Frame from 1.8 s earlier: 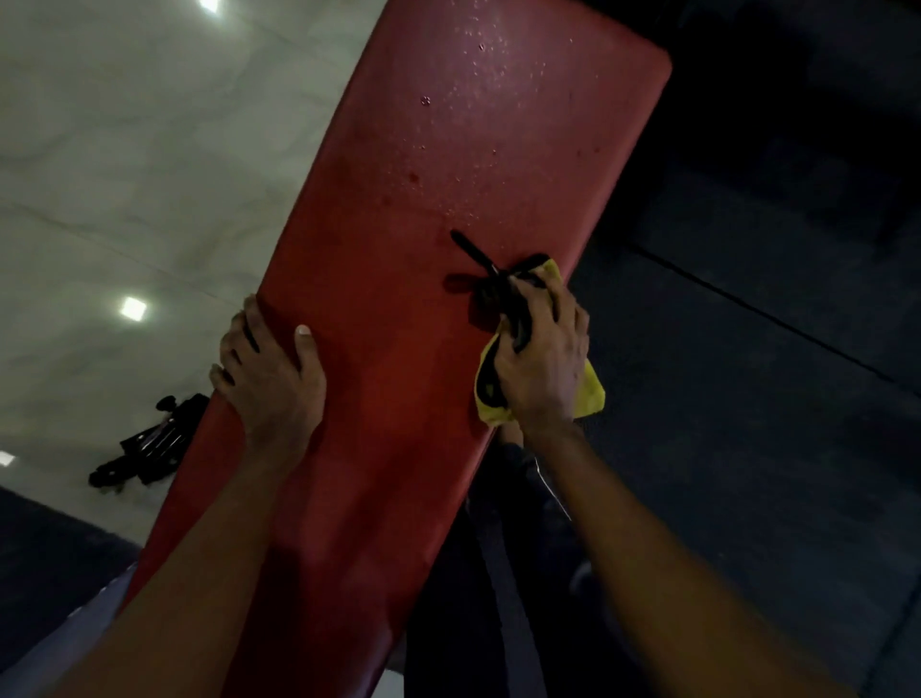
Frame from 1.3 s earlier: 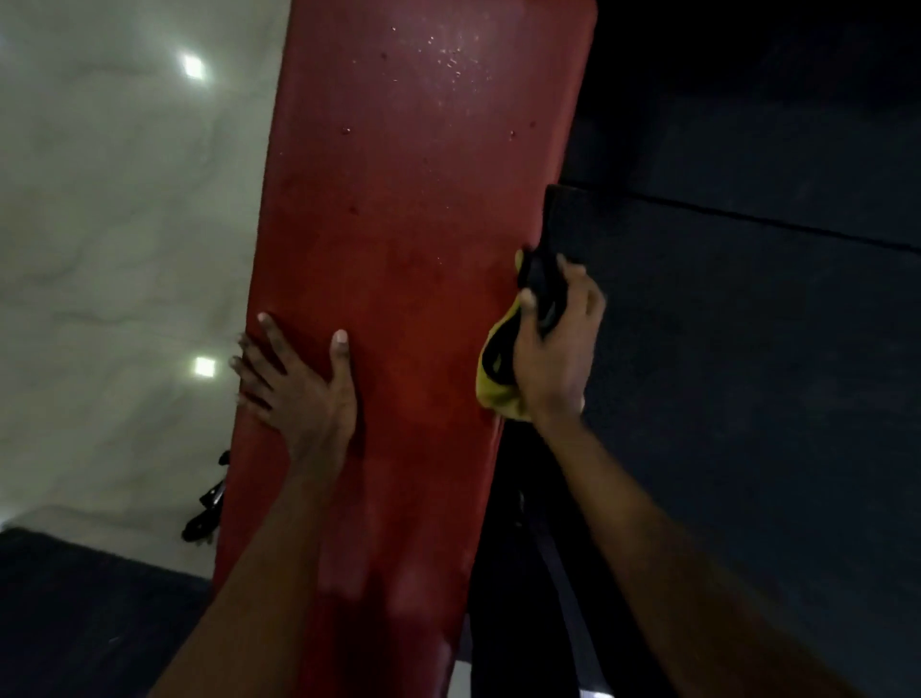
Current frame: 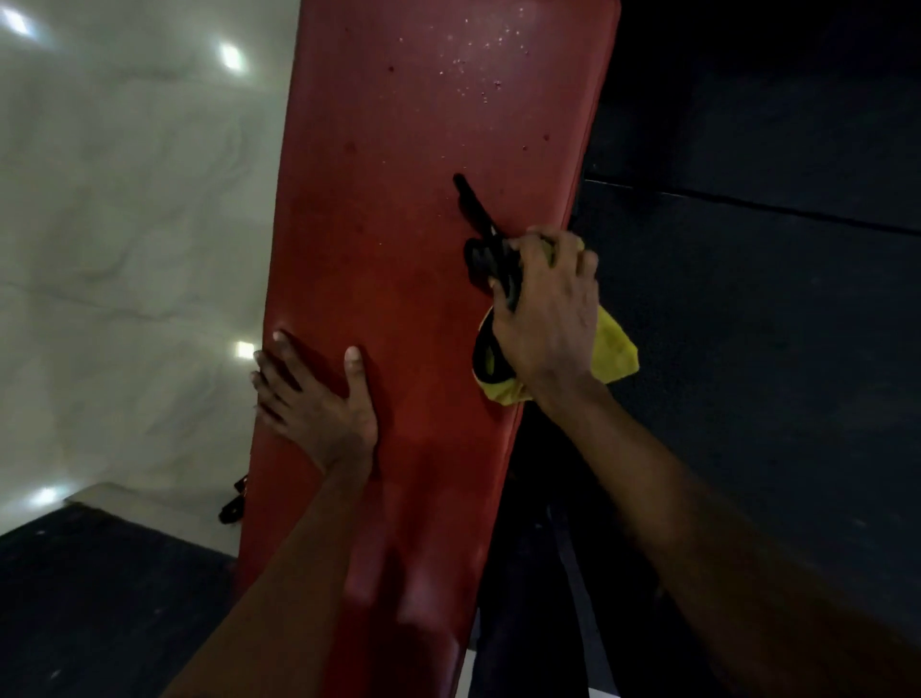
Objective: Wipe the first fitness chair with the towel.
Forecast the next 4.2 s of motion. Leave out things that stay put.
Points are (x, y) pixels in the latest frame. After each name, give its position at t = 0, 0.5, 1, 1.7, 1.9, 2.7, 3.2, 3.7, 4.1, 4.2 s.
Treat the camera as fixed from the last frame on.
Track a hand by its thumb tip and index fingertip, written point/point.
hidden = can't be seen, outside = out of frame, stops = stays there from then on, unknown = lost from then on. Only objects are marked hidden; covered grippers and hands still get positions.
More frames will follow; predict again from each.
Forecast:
yellow and black towel: (540, 317) (486, 284) (422, 261) (339, 238) (314, 219) (312, 205) (396, 159) (421, 182) (521, 202) (521, 149)
left hand: (350, 349)/(277, 340) (334, 362)/(261, 345) (325, 372)/(262, 350) (328, 374)/(267, 350) (329, 373)/(267, 351) (327, 374)/(268, 350) (326, 372)/(265, 349) (313, 262)/(274, 236) (320, 259)/(273, 239) (322, 257)/(274, 239)
right hand: (503, 286)/(520, 252) (427, 275)/(421, 242) (364, 265)/(360, 234) (309, 294)/(281, 231) (287, 252)/(249, 208) (287, 258)/(269, 205) (385, 196)/(363, 120) (418, 219)/(397, 158) (484, 191)/(504, 138) (485, 142)/(512, 84)

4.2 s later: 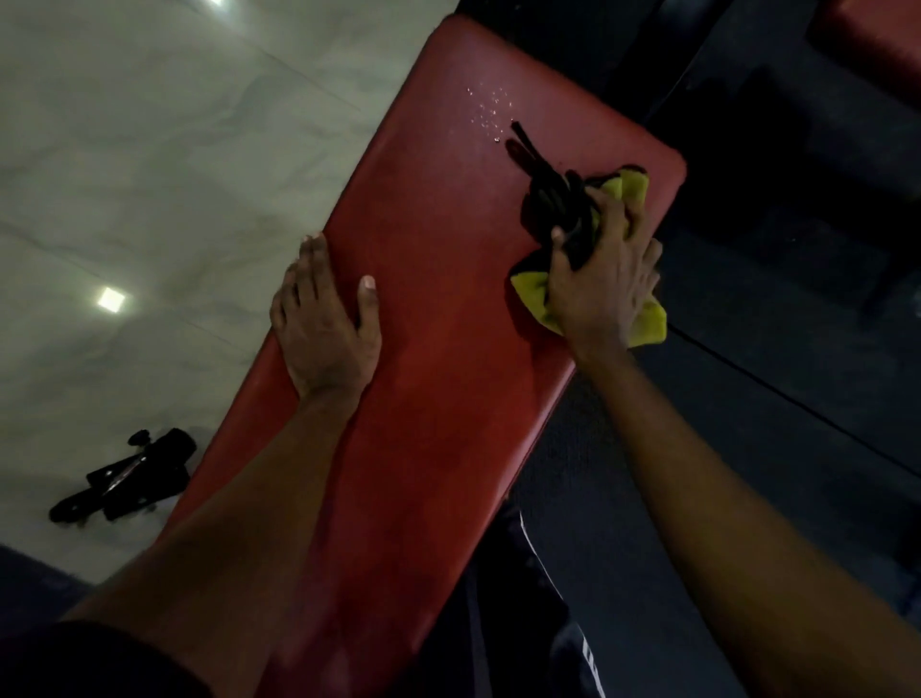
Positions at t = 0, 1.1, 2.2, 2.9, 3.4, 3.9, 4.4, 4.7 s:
yellow and black towel: (586, 253) (565, 192) (380, 147) (420, 83) (459, 119) (572, 142) (527, 86) (519, 66)
left hand: (361, 279)/(311, 242) (363, 280)/(305, 242) (365, 287)/(313, 250) (364, 285)/(311, 247) (362, 285)/(308, 246) (388, 224)/(344, 179) (422, 102)/(395, 64) (434, 107)/(393, 68)
right hand: (559, 236)/(594, 198) (519, 180)/(543, 128) (332, 177)/(315, 136) (384, 93)/(374, 49) (415, 133)/(411, 87) (533, 155)/(545, 95) (481, 68)/(492, 16) (477, 51)/(478, 5)

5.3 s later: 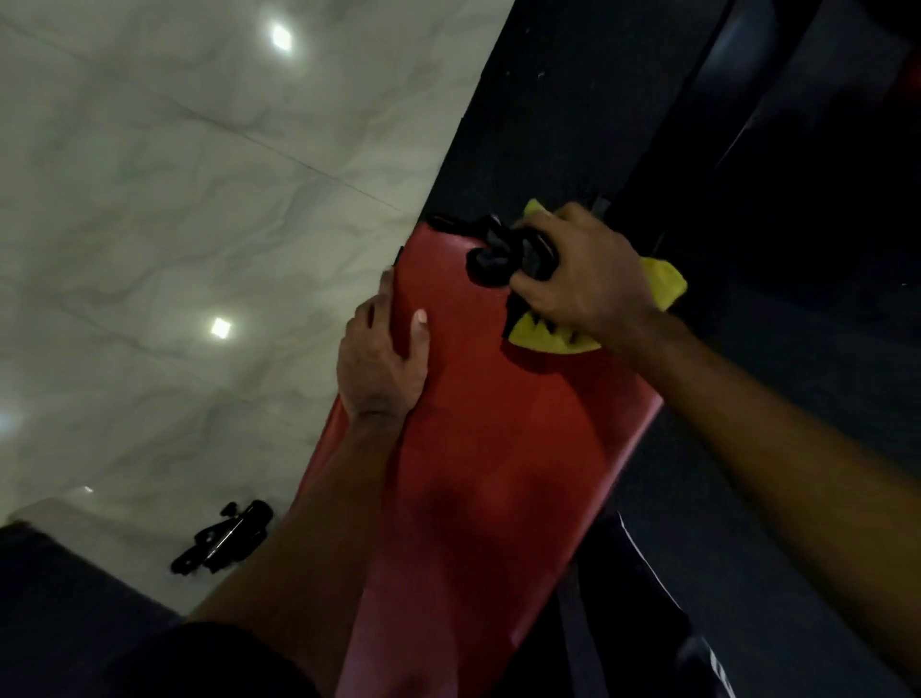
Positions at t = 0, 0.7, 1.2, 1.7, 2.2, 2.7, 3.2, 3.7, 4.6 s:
yellow and black towel: (564, 279) (673, 370) (686, 410) (646, 461) (643, 441) (629, 469) (595, 553) (563, 593) (552, 605)
left hand: (419, 311)/(382, 271) (422, 310)/(382, 270) (553, 353)/(490, 281) (549, 349)/(488, 286) (555, 398)/(521, 341) (543, 485)/(524, 422) (532, 514)/(510, 427) (530, 508)/(507, 425) (461, 602)/(431, 530)
right hand: (524, 282)/(528, 237) (629, 374)/(648, 315) (646, 404)/(677, 350) (647, 441)/(675, 408) (652, 423)/(672, 397) (644, 444)/(667, 409) (601, 519)/(620, 484) (565, 575)/(588, 532) (561, 584)/(588, 546)

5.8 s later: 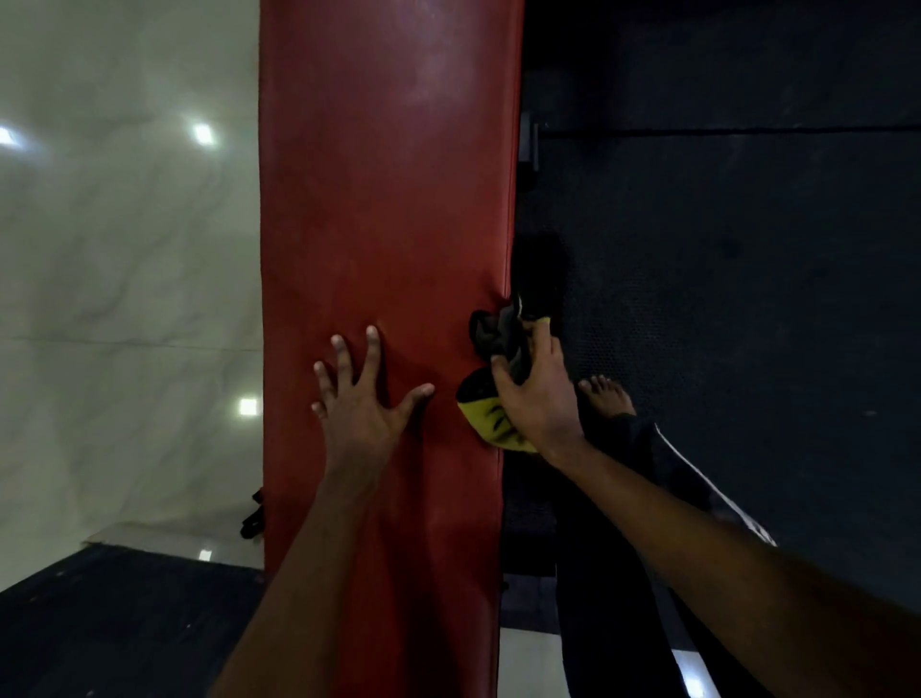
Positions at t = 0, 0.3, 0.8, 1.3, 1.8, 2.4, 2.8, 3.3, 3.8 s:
yellow and black towel: (505, 377) (507, 351) (512, 446) (502, 540) (501, 525) (499, 570) (499, 695) outside outside
left hand: (433, 385)/(370, 329) (433, 385)/(370, 329) (432, 386)/(367, 334) (428, 519)/(361, 459) (447, 570)/(366, 494) (447, 570)/(367, 493) (444, 564)/(365, 498) outside/(398, 603) (446, 694)/(393, 599)
right hand: (494, 356)/(518, 325) (498, 323)/(520, 301) (496, 421)/(516, 393) (490, 520)/(516, 477) (491, 512)/(528, 466) (489, 555)/(518, 516) (486, 672)/(518, 615) outside/(514, 687) outside

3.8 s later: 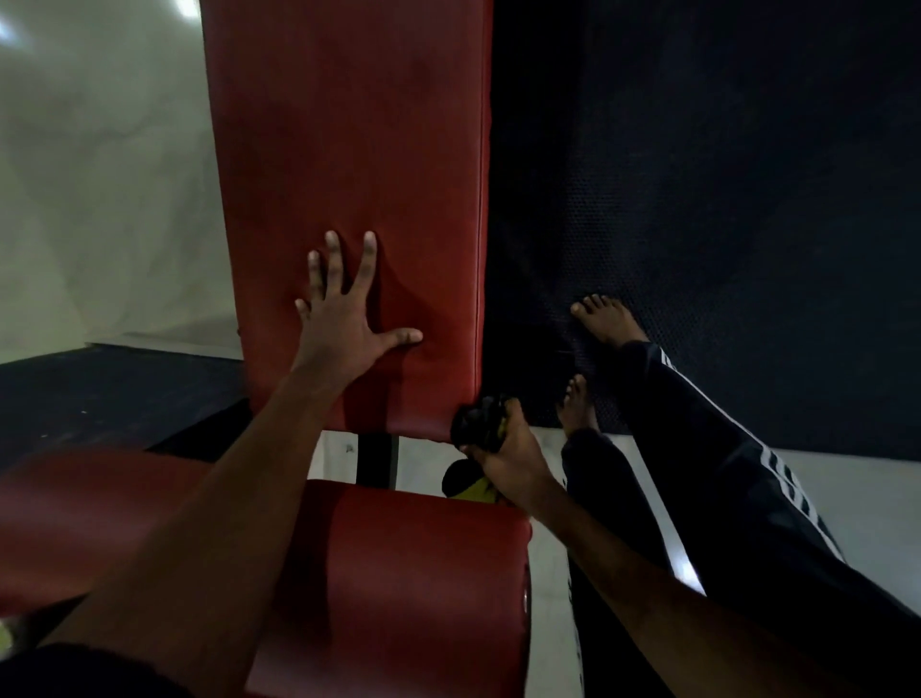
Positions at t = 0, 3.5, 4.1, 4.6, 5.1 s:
yellow and black towel: (482, 449) (241, 271) (213, 173) (213, 109) (221, 59)
right hand: (462, 449)/(485, 412) (233, 312)/(246, 320) (215, 242)/(235, 229) (217, 204)/(229, 189) (205, 129)/(218, 110)

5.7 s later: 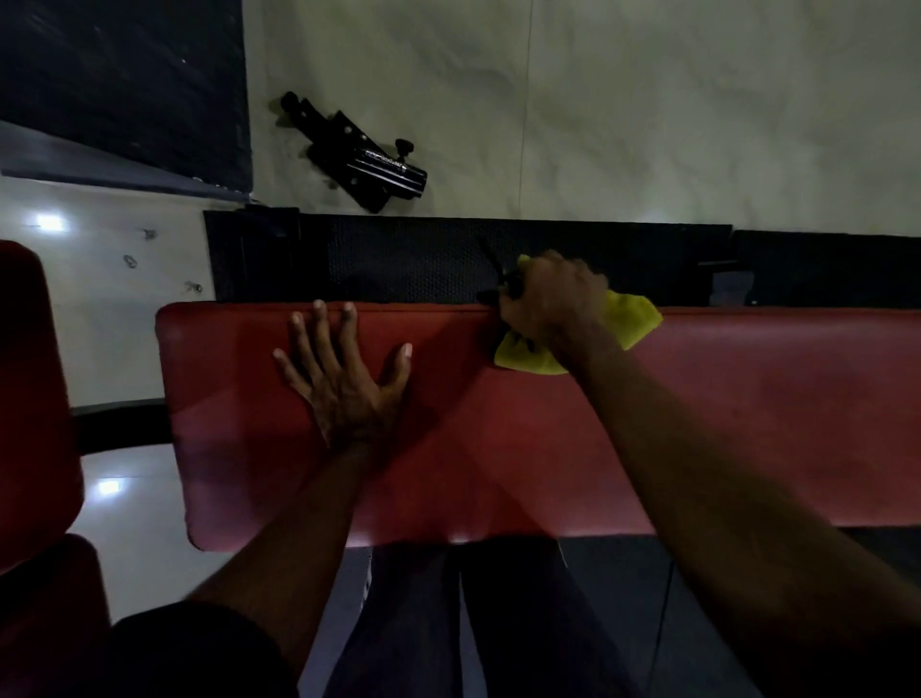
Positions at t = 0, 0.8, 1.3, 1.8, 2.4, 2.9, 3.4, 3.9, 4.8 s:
yellow and black towel: (564, 317) (573, 322) (617, 324) (670, 326) (749, 332) (789, 327) (821, 329) (877, 333) outside
left hand: (395, 343)/(338, 309) (440, 346)/(407, 307) (486, 341)/(444, 306) (546, 348)/(550, 306) (623, 342)/(614, 302) (621, 341)/(610, 299) (619, 343)/(607, 301) (624, 343)/(611, 302) (803, 372)/(793, 314)
right hand: (503, 292)/(524, 284) (515, 296)/(527, 274) (560, 301)/(576, 278) (615, 298)/(630, 280) (701, 305)/(703, 277) (739, 296)/(753, 275) (773, 286)/(788, 275) (837, 295)/(843, 274) (919, 310)/(891, 288)

